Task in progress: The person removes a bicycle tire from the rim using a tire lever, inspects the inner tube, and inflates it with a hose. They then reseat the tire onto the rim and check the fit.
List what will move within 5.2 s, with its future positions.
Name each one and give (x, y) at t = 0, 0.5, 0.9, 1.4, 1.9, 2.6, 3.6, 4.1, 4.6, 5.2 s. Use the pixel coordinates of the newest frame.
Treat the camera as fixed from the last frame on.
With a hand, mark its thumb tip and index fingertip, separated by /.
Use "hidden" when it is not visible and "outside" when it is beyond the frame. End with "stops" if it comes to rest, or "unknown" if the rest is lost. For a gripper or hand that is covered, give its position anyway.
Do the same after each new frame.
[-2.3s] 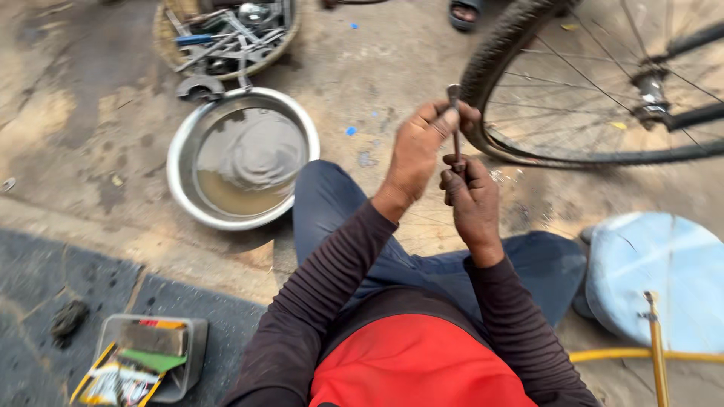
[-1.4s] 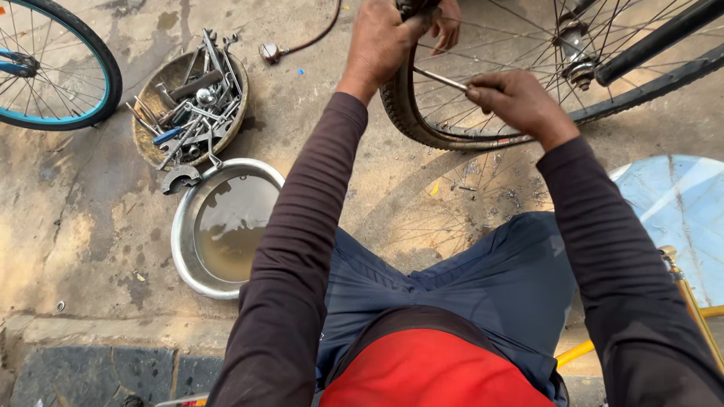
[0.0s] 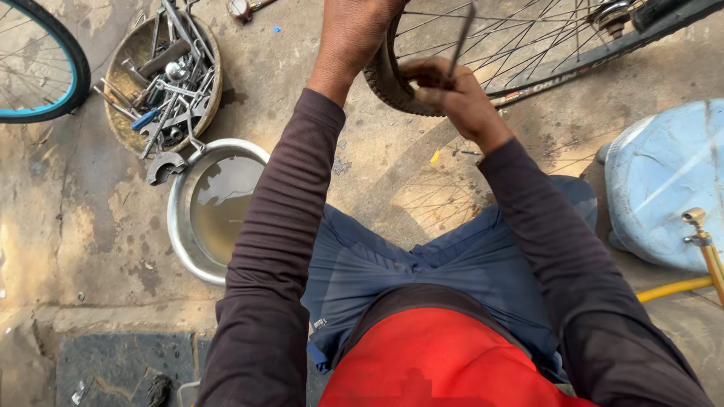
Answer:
red-handled tire lever: (458, 51) (455, 67) (483, 104) (434, 84) (363, 118) (455, 93) (439, 96) (375, 134) (369, 133) (494, 146)
black bicycle wheel with tire: (520, 40) (521, 37) (521, 34) (521, 31) (510, 34) (510, 38) (503, 43) (498, 54) (491, 63) outside
right hand: (423, 100)/(411, 80) (431, 109)/(421, 110) (487, 117)/(489, 117) (446, 101)/(443, 100) (333, 141)/(335, 146) (473, 94)/(465, 88) (451, 107)/(443, 106) (345, 134)/(351, 145) (335, 147)/(330, 151) (475, 157)/(475, 156)

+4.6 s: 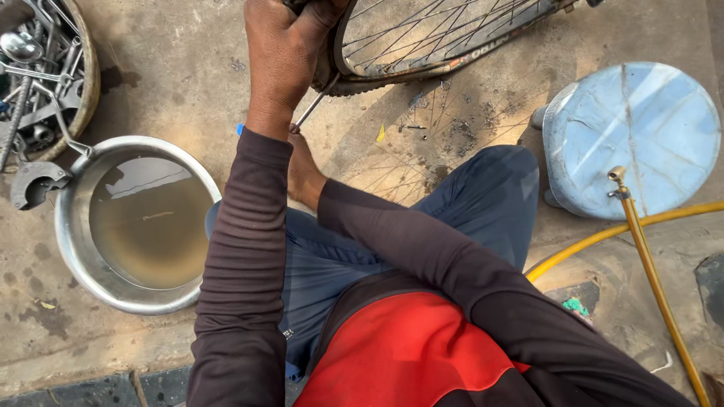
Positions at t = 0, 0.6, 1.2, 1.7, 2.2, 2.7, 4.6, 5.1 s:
red-handled tire lever: (308, 113) (437, 116) (419, 107) (421, 72) outside (413, 39) (384, 69) (378, 69)
black bicycle wheel with tire: (441, 32) outside outside outside outside outside hidden hidden
left hand: (337, 0)/(334, 8) (334, 54)/(313, 26) outside outside outside outside unknown
right hand: (272, 133)/(266, 138) (421, 129)/(420, 128) (409, 130)/(420, 130) (429, 103)/(415, 89) (444, 13)/outside (428, 36)/(395, 23) (414, 67)/(400, 56) (418, 59)/(419, 60)

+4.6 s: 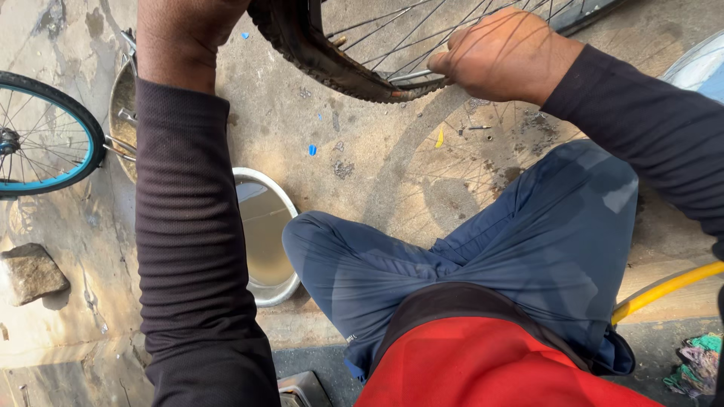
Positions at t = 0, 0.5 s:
right hand: (453, 65)/(437, 56) (455, 56)/(456, 58)

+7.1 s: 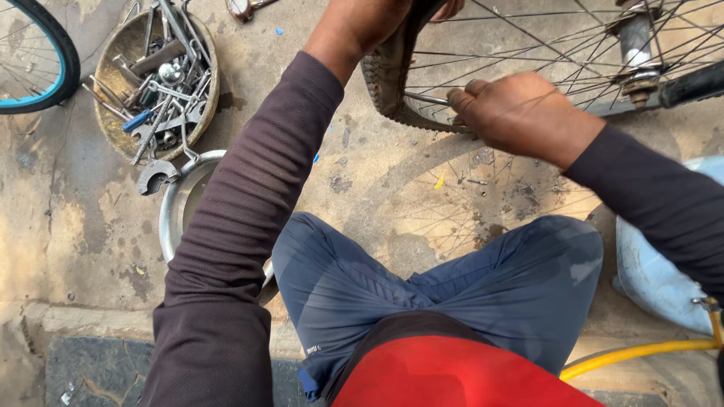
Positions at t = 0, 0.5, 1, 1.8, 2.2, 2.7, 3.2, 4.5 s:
red-handled tire lever: (437, 102) (407, 146) (379, 129) (445, 172) (411, 216) (417, 237) stops
black bicycle wheel with tire: hidden (566, 40) (565, 45) (583, 30) outside (692, 13) (610, 42) (591, 32)
right hand: (477, 108)/(451, 84) (401, 156)/(400, 142) (357, 145)/(354, 129) (438, 187)/(443, 196) (420, 216)/(423, 201) (496, 166)/(507, 131) outside outside

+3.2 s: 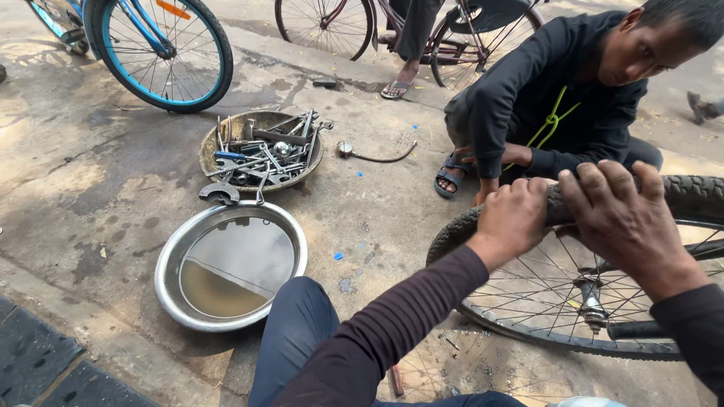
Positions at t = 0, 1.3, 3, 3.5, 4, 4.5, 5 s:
black bicycle wheel with tire: (583, 271) (571, 266) (564, 275) (571, 275) (522, 300) (569, 304) (559, 303)
left hand: (543, 222)/(536, 187) (538, 219)/(535, 187) (504, 261)/(507, 209) (488, 195)/(484, 186) (495, 254)/(483, 226) (499, 278)/(488, 234) (520, 228)/(510, 219)
right hand: (572, 221)/(567, 174) (563, 194)/(575, 200) unknown

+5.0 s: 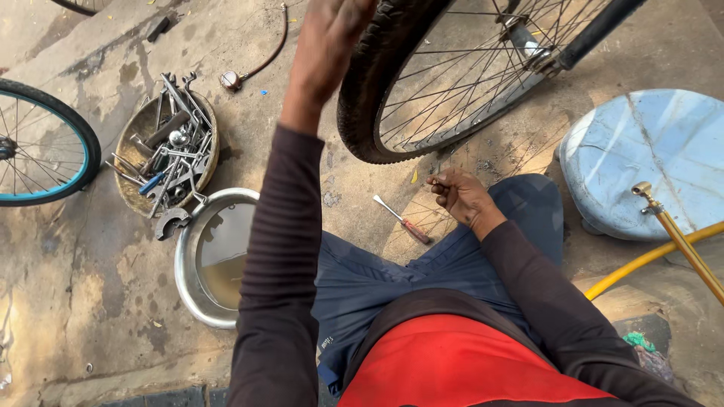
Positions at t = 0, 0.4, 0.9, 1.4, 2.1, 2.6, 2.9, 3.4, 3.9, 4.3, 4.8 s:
black bicycle wheel with tire: (475, 62) (469, 70) (474, 66) (476, 66) (481, 52) (493, 37) (496, 40) (492, 46) (488, 57) stops
small metal valve pin: (433, 182) (440, 108) (433, 82) (430, 90) hidden hidden hidden hidden hidden hidden hidden
left hand: (378, 19)/(369, 16) (396, 16)/(406, 13) (399, 12)/outside (405, 16)/(396, 19) (400, 0)/outside outside (415, 2)/outside (407, 7)/outside (398, 12)/(411, 1) (395, 9)/(404, 18) (405, 19)/(414, 16)
right hand: (438, 173)/(442, 174) (433, 122)/(438, 121) (441, 72)/(431, 79) (436, 78)/(431, 78) (416, 57)/(405, 61) (407, 71)/(395, 57) (412, 69)/(393, 65) (406, 71)/(394, 71) (413, 66)/(399, 75) (414, 66)/(395, 74) (358, 101)/(382, 60)

